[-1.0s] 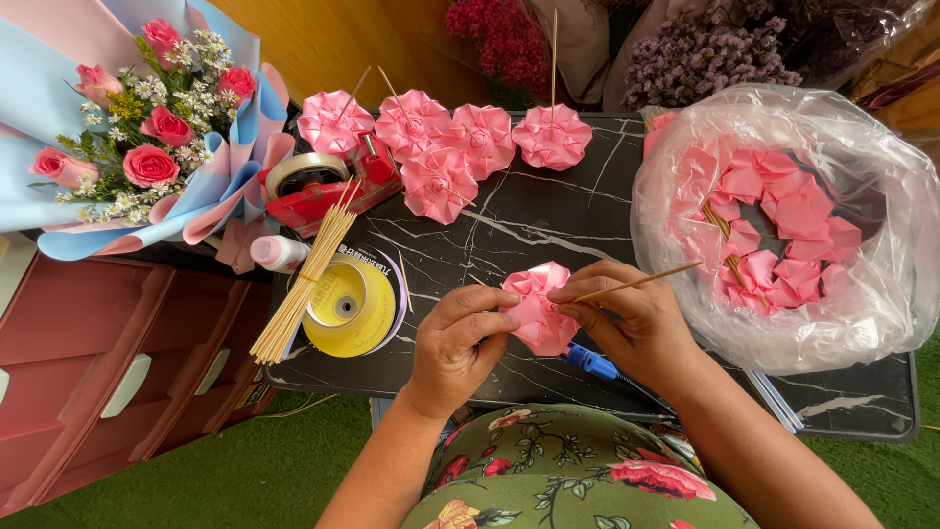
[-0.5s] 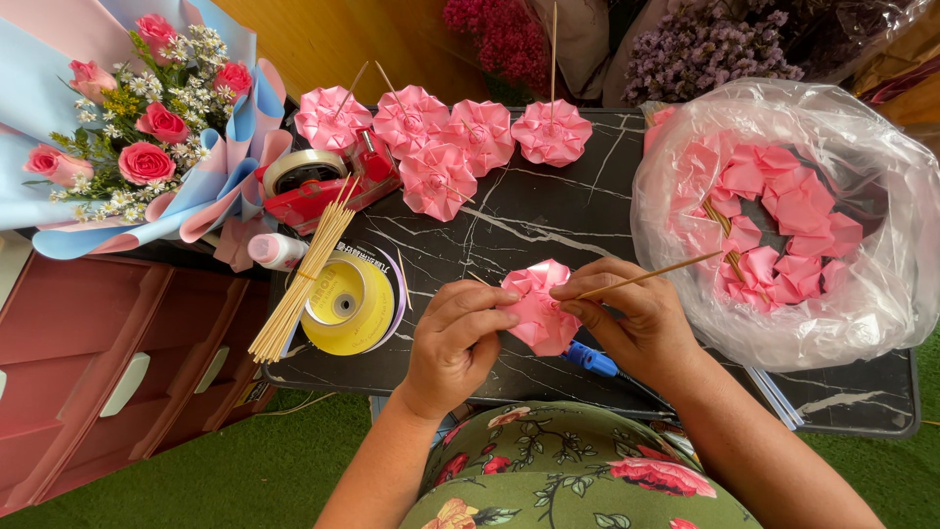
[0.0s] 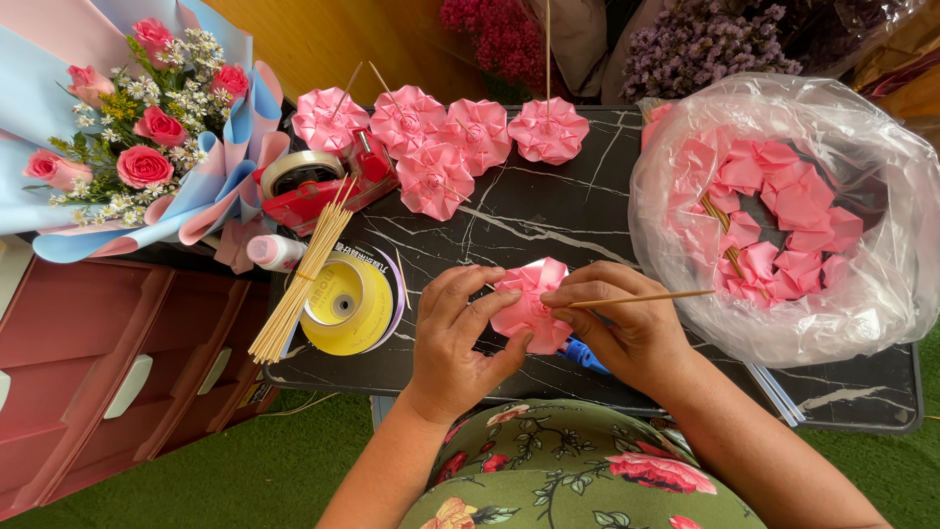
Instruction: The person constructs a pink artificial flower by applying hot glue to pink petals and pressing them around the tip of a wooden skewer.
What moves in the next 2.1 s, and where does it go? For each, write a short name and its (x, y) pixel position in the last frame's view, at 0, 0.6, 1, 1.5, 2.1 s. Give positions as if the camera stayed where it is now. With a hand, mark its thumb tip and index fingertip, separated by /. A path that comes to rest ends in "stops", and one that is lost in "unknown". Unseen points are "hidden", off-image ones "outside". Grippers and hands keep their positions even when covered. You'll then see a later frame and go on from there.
pink ribbon flower: (533, 304) (524, 307) (521, 294) (517, 293) (512, 291)
wooden skewer: (634, 298) (627, 387) (642, 346) (648, 352) (658, 335)
left hand: (534, 326)/(519, 291) (502, 299)/(508, 298) (522, 314)/(510, 289) (520, 329)/(503, 303) (518, 311)/(505, 304)
right hand: (555, 306)/(547, 300) (550, 331)/(535, 327) (553, 308)/(540, 302) (552, 311)/(536, 304) (541, 307)/(531, 299)

